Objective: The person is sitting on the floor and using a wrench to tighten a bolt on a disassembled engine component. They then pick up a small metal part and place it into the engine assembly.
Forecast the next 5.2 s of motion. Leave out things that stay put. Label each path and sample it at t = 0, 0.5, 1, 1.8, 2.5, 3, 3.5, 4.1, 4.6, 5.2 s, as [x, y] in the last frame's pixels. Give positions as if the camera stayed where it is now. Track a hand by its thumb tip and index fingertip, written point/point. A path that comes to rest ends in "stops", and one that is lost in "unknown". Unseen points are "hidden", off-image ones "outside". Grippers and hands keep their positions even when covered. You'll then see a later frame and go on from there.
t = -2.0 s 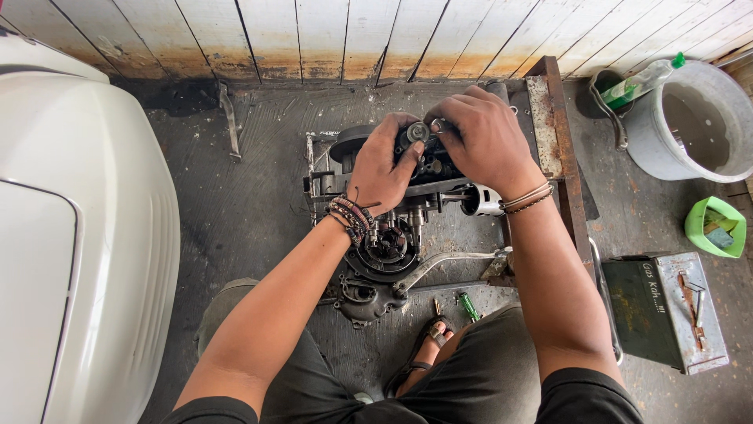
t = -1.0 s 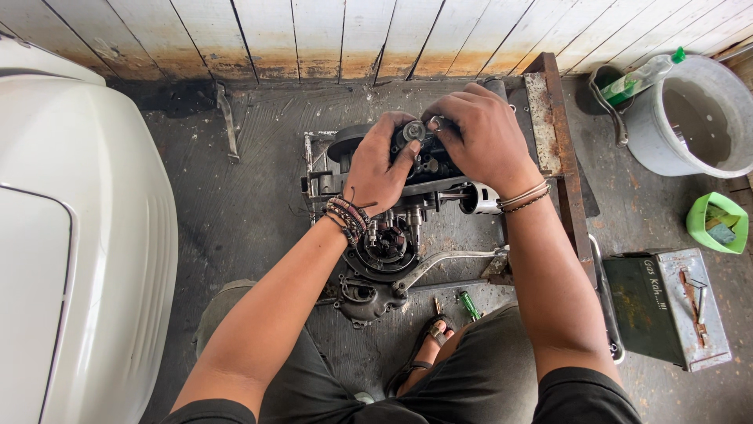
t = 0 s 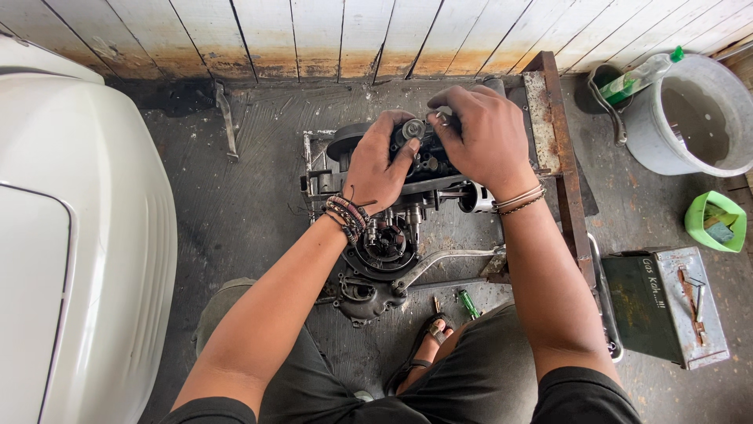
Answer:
right hand: [435, 116]/[435, 106] [433, 125]/[432, 119] [436, 131]/[439, 118] [433, 128]/[435, 116] [432, 127]/[435, 115] [430, 130]/[431, 121] [434, 122]/[432, 108] [434, 125]/[432, 117] [434, 129]/[434, 116] [434, 123]/[432, 115]

